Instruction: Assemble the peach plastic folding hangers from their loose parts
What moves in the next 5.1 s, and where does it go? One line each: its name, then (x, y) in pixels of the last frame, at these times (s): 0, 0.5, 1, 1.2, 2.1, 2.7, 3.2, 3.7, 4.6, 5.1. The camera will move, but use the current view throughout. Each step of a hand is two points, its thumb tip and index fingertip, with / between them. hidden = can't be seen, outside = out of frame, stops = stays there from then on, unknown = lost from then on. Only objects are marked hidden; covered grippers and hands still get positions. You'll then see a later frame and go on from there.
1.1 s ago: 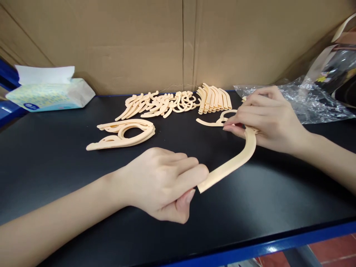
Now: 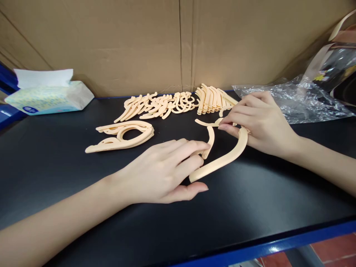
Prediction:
peach plastic folding hanger: (235, 150) (230, 150) (227, 148) stops
left hand: (201, 178)/(198, 167) (194, 176)/(204, 169) (190, 171)/(201, 171) (188, 171)/(198, 174) (191, 169)/(195, 172) (193, 168)/(198, 169) (190, 167)/(197, 171) (192, 169)/(197, 172) stops
right hand: (222, 127)/(223, 126) (222, 127)/(221, 127) (223, 131)/(216, 131) (224, 131)/(215, 131) (230, 131)/(214, 131) (224, 133)/(213, 132) stops

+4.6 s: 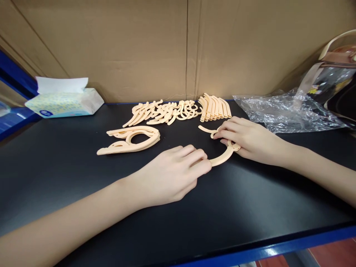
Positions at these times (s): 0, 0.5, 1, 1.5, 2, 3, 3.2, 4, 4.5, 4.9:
peach plastic folding hanger: (228, 151) (228, 153) (228, 153) (228, 153) (229, 152) (226, 157) (225, 159) (223, 158) stops
left hand: (197, 172)/(202, 174) (198, 173)/(202, 173) (198, 172)/(201, 173) (198, 173)/(203, 174) (195, 171)/(202, 174) (200, 166)/(208, 167) (198, 165)/(207, 163) (199, 167)/(205, 162) (199, 170)/(206, 163) (199, 171)/(205, 163)
right hand: (228, 140)/(214, 140) (226, 141)/(214, 139) (229, 141)/(215, 140) (225, 141)/(215, 139) (227, 141)/(215, 142) (224, 150)/(214, 152) (223, 155)/(213, 154) (221, 153)/(212, 151) (221, 152)/(209, 150) (220, 152)/(208, 150)

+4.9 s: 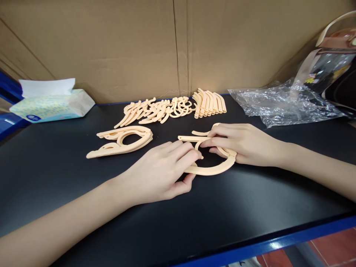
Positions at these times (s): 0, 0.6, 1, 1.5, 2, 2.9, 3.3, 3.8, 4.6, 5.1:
peach plastic folding hanger: (214, 156) (214, 155) (217, 157) (217, 156) (222, 150) (220, 156) (221, 158) (219, 156) stops
left hand: (192, 170)/(198, 161) (191, 169)/(198, 160) (199, 181)/(201, 180) (197, 180)/(195, 181) (198, 173)/(196, 171) (196, 171)/(188, 173) (196, 170)/(186, 172) (195, 171)/(187, 171) (192, 169)/(188, 170) (191, 169)/(188, 170)
right hand: (213, 149)/(201, 147) (214, 150)/(204, 148) (214, 149)/(203, 146) (213, 150)/(203, 147) (216, 139)/(213, 135) (216, 145)/(230, 145) (214, 165)/(229, 157) (215, 158)/(227, 160) (213, 159)/(225, 159) (213, 160)/(224, 160)

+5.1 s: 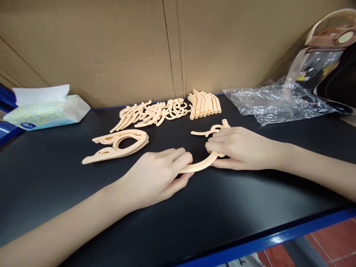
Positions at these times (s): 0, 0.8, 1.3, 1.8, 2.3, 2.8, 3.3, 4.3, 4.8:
peach plastic folding hanger: (212, 156) (213, 157) (213, 156) (212, 157) (212, 157) (214, 157) (212, 163) (211, 168) (203, 175)
left hand: (187, 170)/(184, 171) (188, 170)/(184, 172) (187, 170)/(183, 173) (187, 171)/(184, 172) (188, 169)/(185, 171) (191, 171)/(186, 170) (192, 177)/(182, 183) (194, 184)/(182, 182) (188, 181)/(189, 184)
right hand: (209, 160)/(220, 160) (209, 160)/(224, 159) (207, 165)/(221, 160) (207, 166)/(219, 160) (207, 164)/(214, 157) (210, 169)/(216, 160) (208, 179)/(214, 162) (211, 182)/(213, 157) (206, 193)/(213, 163)

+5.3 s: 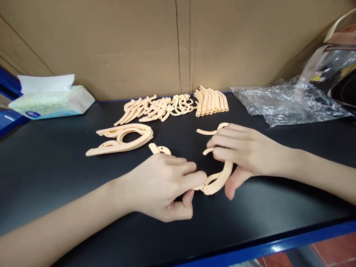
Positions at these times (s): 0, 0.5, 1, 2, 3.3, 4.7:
peach plastic folding hanger: (206, 181) (203, 184) (204, 177) (201, 167) (202, 169) (204, 167)
left hand: (187, 186)/(186, 193) (206, 195)/(193, 188) (195, 185)/(197, 184) (199, 172)/(196, 157) (204, 178)/(203, 153) (202, 174)/(202, 156)
right hand: (223, 201)/(218, 160) (215, 208)/(225, 167) (218, 197)/(219, 164) (216, 177)/(231, 162) (213, 167)/(215, 157) (212, 164)/(216, 157)

